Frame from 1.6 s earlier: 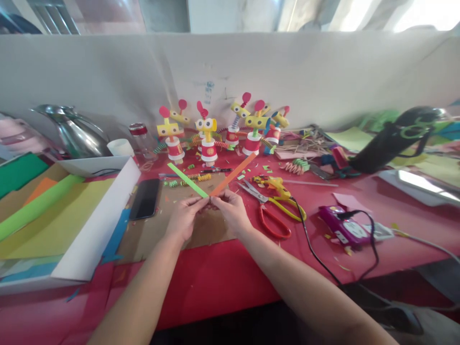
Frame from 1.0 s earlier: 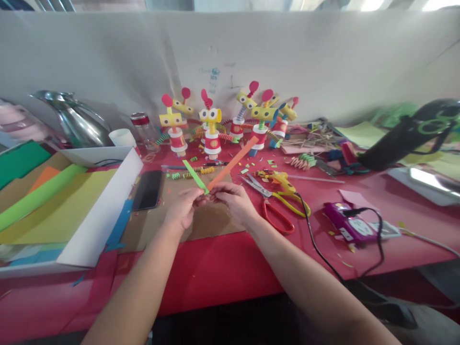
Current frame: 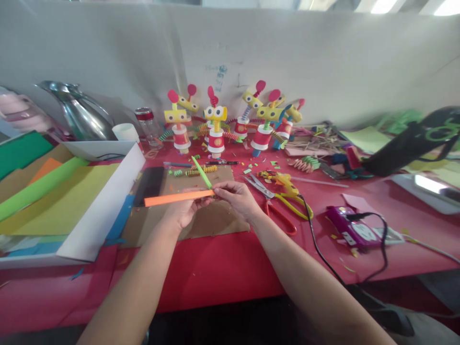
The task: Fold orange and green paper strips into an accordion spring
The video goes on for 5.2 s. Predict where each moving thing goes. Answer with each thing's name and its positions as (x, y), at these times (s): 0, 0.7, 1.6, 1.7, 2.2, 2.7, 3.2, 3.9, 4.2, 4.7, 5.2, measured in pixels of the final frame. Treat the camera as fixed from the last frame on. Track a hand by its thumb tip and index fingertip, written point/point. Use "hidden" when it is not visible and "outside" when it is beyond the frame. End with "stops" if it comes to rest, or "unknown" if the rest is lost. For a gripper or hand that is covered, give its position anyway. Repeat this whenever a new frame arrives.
joined orange and green paper strips: (210, 191) (212, 185) (215, 184) (216, 183) (217, 186) stops

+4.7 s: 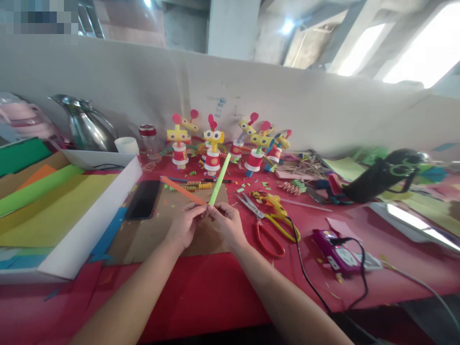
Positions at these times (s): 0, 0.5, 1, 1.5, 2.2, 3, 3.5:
right hand: (209, 206)/(209, 212) (207, 208)/(206, 203) (209, 207)/(209, 202) (207, 208)/(206, 208) (205, 209)/(204, 209) (209, 208)/(206, 209) (211, 207)/(209, 211)

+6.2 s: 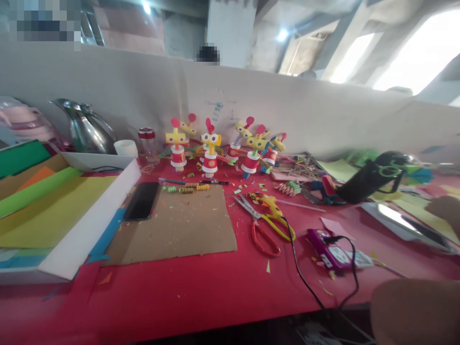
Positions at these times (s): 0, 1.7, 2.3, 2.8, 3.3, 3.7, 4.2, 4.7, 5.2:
joined orange and green paper strips: hidden hidden hidden (209, 195) (205, 200) (205, 204) (204, 205) stops

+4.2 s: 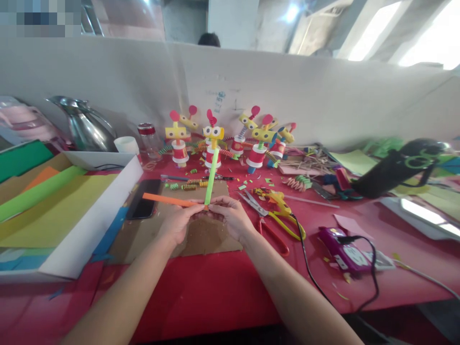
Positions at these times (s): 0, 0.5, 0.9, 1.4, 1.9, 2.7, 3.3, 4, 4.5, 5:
joined orange and green paper strips: (206, 204) (205, 204) (205, 208) (205, 207) (206, 206) (216, 195) (207, 201) (203, 200) (204, 206) (205, 205)
left hand: (206, 205)/(204, 202) (204, 205)/(202, 202) (204, 206)/(203, 205) (204, 205)/(205, 204) (208, 206)/(198, 192) (206, 205)/(204, 198) (205, 201)/(205, 203) (204, 203)/(202, 201) stops
right hand: (209, 206)/(211, 203) (210, 205)/(210, 203) (210, 205)/(210, 203) (207, 207)/(210, 203) (208, 206)/(207, 200) (218, 195)/(217, 194) (209, 201)/(210, 203) (207, 204)/(210, 199) (206, 210)/(205, 207) (203, 211)/(205, 208)

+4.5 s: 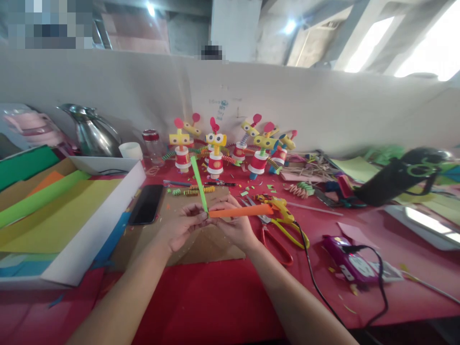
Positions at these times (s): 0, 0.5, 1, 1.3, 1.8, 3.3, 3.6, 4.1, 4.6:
right hand: (210, 217)/(209, 214) (206, 218)/(208, 215) (207, 215)/(208, 208) (207, 215)/(209, 206) (211, 210)/(210, 210) stops

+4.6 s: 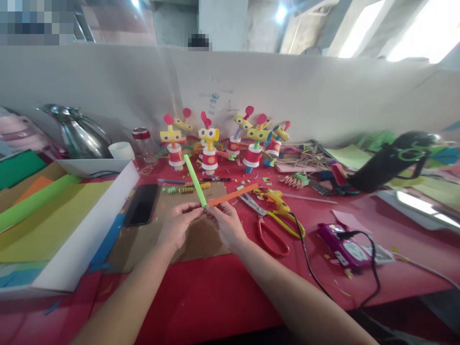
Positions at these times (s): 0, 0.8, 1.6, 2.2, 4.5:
joined orange and green paper strips: (206, 204) (207, 205) (201, 205) (201, 205) (133, 186)
left hand: (206, 208)/(204, 204) (199, 201)/(200, 199) (202, 206)/(201, 203) (204, 207)/(201, 205) (138, 185)/(134, 181)
right hand: (208, 206)/(209, 205) (208, 206)/(210, 204) (207, 205)/(206, 204) (206, 205)/(206, 206) (167, 196)/(165, 195)

